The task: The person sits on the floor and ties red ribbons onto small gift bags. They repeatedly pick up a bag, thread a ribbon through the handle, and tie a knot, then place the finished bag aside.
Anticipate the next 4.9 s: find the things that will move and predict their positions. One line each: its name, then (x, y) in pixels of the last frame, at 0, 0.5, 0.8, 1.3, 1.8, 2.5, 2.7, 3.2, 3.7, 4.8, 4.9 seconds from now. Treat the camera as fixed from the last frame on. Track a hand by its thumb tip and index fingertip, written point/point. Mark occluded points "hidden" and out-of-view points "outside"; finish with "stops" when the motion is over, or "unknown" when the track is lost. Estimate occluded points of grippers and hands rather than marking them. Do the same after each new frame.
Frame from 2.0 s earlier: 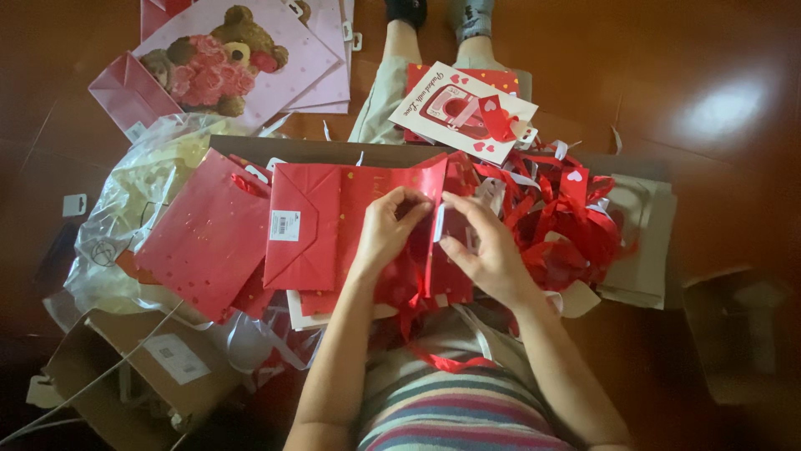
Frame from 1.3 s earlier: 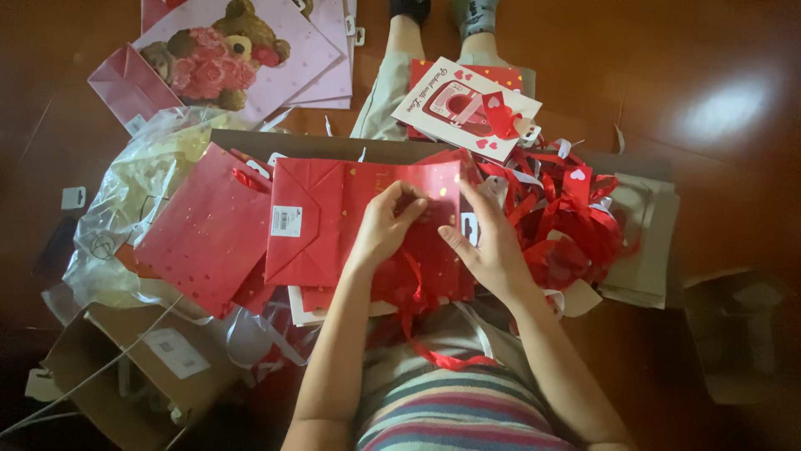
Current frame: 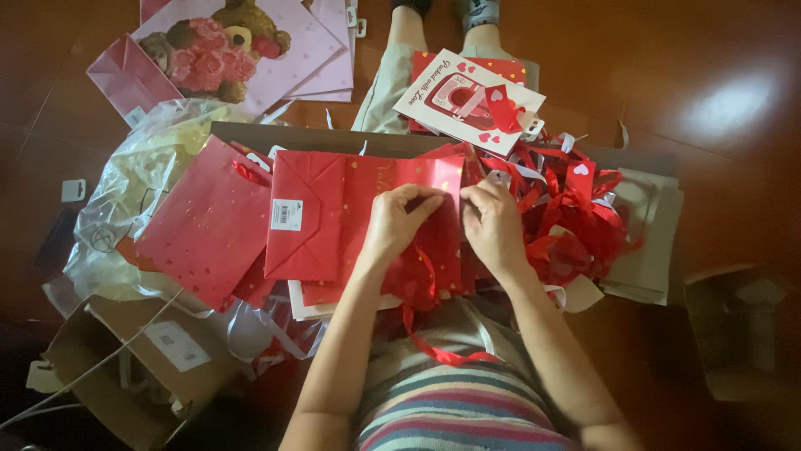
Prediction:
red satin ribbon: (425, 266) (476, 188) (463, 198) (439, 213) (443, 205) (443, 208) (439, 211) (450, 210) (436, 258) (445, 216) (448, 216)
left hand: (439, 201)/(438, 192) (432, 198)/(438, 183) (418, 212)/(414, 196) (418, 287)/(429, 280) (422, 236)/(424, 226) (427, 261)/(428, 250) (416, 240)/(417, 232) (441, 218)/(438, 211) (438, 246)/(429, 241) (430, 229)/(424, 216) (427, 227)/(424, 215)
right hand: (466, 202)/(463, 196) (531, 172)/(538, 156) (502, 194)/(501, 181) (491, 197)/(493, 180) (492, 210)/(500, 185) (468, 227)/(468, 204) (460, 227)/(461, 201) (459, 236)/(462, 206) (456, 236)/(462, 205) (453, 258)/(454, 248) (459, 252)/(458, 247)

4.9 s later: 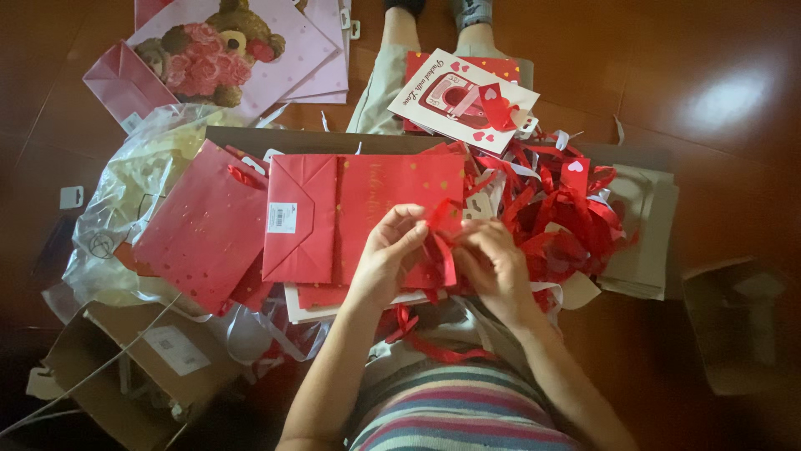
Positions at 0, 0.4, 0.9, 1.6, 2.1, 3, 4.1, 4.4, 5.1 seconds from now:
red satin ribbon: (443, 215) (448, 226) (441, 213) (429, 209) (429, 205) (425, 201) (458, 232) (467, 231) (442, 222)
left hand: (422, 226)/(419, 215) (427, 256)/(432, 221) (420, 258)/(430, 230) (433, 255)/(432, 246) (436, 248)/(435, 239) (437, 251)/(434, 246) stops
right hand: (454, 251)/(453, 246) (481, 236)/(473, 227) (441, 283)/(438, 272) (466, 256)/(469, 232) (467, 258)/(467, 231) (462, 259)/(459, 232) (500, 230)/(495, 231) (535, 216)/(528, 211) (451, 238)/(463, 236)

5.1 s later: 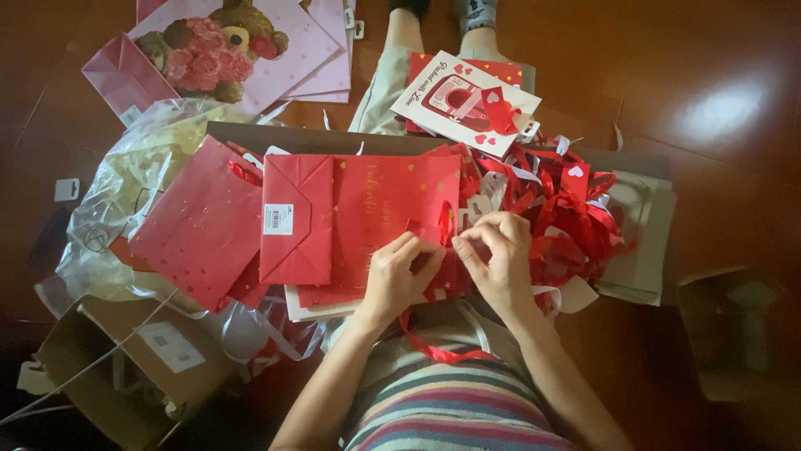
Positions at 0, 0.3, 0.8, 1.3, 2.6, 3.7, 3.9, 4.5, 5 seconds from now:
red gift bag with gold hearts: (360, 222) (363, 217) (401, 160) (390, 151) (515, 220) (465, 59) stops
red gift bag with gold hearts and white hang tab: hidden hidden hidden (374, 236) (374, 236) (400, 241) (391, 236) (400, 222) (398, 205)
red gift bag with gold hearts: hidden hidden hidden hidden (382, 211) (420, 159) stops
red satin ribbon: (446, 223) (451, 217) (507, 156) (495, 172) (606, 218) (513, 74) stops
left hand: (440, 254)/(436, 251) (441, 252)/(434, 247) (455, 244)/(446, 241) (461, 270)/(453, 269) (369, 228)/(363, 191) (475, 301)/(480, 233) (455, 294)/(464, 233) (382, 242)/(383, 223) (455, 274)/(455, 257)
right hand: (453, 240)/(464, 238) (458, 239)/(464, 243) (521, 172)/(512, 181) (509, 188)/(488, 175) (645, 243)/(645, 259) (524, 153)/(512, 153) (505, 190)/(497, 191) (482, 212)/(482, 188) (473, 245)/(460, 206)

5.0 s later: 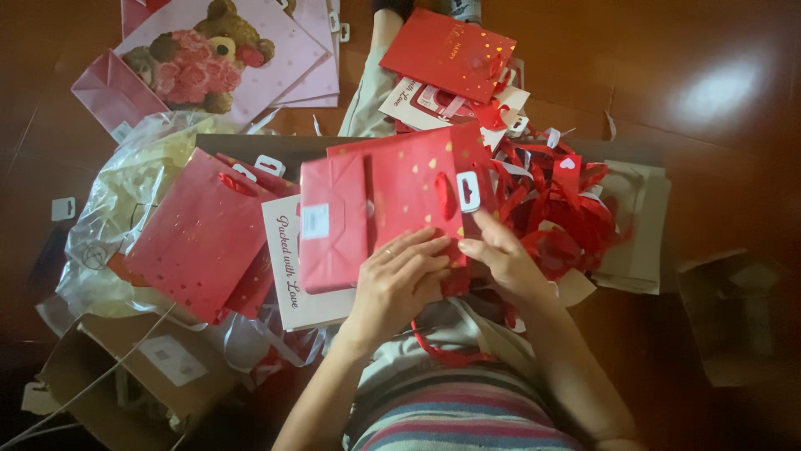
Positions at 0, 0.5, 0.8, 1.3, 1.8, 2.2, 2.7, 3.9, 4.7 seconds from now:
red gift bag with gold hearts and white hang tab: (382, 210) (463, 70) (443, 75) (392, 109) stops
red gift bag with gold hearts: (444, 140) (413, 201) (414, 196) (415, 196) (378, 214) (378, 214) (362, 217) (382, 203) (449, 72)
white 'Packed with Love' gift bag: (300, 266) (300, 266) (300, 266) (300, 266) (300, 266) (300, 266) (300, 266) (300, 266) (345, 252)
left hand: (447, 275)/(445, 259) (465, 255)/(469, 240) (463, 257)/(467, 243) (450, 239)/(456, 225) (449, 221)/(437, 174) (441, 215)/(436, 186) (387, 216)/(386, 183) (366, 220)/(380, 202) (438, 258)/(413, 197)
right hand: (465, 245)/(451, 206) (527, 115)/(528, 81) (525, 106)/(520, 88) (493, 166)/(487, 157) (470, 207)/(458, 188) (474, 200)/(463, 182) (413, 272)/(390, 259) (454, 238)/(452, 201) (535, 159)/(539, 137)

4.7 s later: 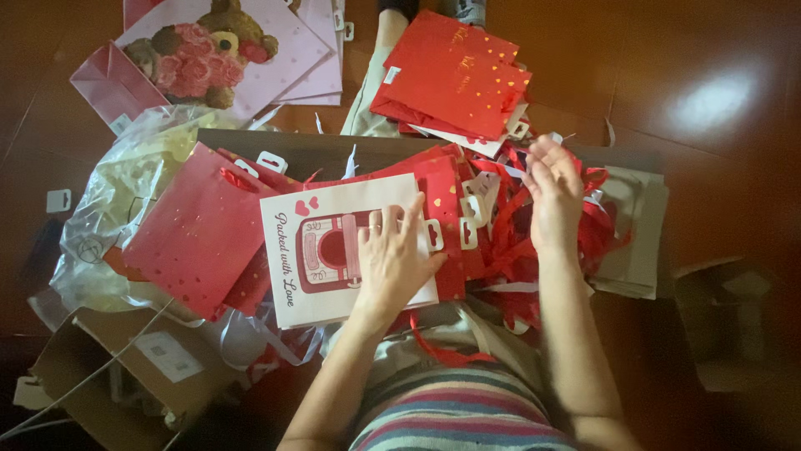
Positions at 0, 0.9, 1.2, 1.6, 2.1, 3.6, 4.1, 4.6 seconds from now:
white 'Packed with Love' gift bag: (348, 251) (372, 238) stops
red satin ribbon: hidden (476, 180) (442, 193) (419, 210) (425, 249) (456, 249) (435, 253) (450, 222)
left hand: (439, 259)/(416, 198) (466, 220)/(469, 195) (437, 201)/(451, 196) (373, 177)/(384, 173) (367, 178)/(379, 177) (424, 207)/(418, 209) (421, 208)/(415, 207) (417, 203)/(413, 191)
right hand: (537, 163)/(541, 142) (488, 195)/(490, 186) (460, 232)/(464, 216) (475, 250)/(482, 246) (486, 261)/(484, 261) (453, 220)/(434, 212) (440, 211)/(437, 201) (484, 174)/(488, 166)

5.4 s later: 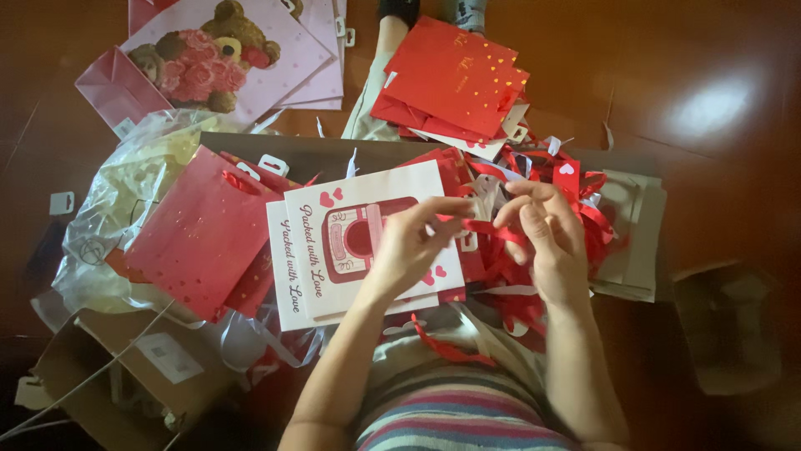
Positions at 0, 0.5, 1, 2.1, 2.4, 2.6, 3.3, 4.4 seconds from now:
red satin ribbon: (482, 228) (484, 243) (428, 218) (439, 249) (426, 245) (423, 235) (434, 254) (408, 217)
left hand: (463, 227)/(469, 205) (452, 235)/(449, 232) (477, 272)/(476, 232) (439, 252)/(442, 227) (417, 229)/(414, 211) (399, 226)/(401, 212) (406, 241)/(418, 221) (372, 231)/(366, 227)
right hand: (531, 205)/(513, 190) (522, 209)/(504, 198) (499, 206)/(483, 203) (453, 232)/(443, 234) (436, 278)/(434, 275) (458, 259)/(449, 254) (489, 250)/(488, 246) (439, 243)/(454, 202)

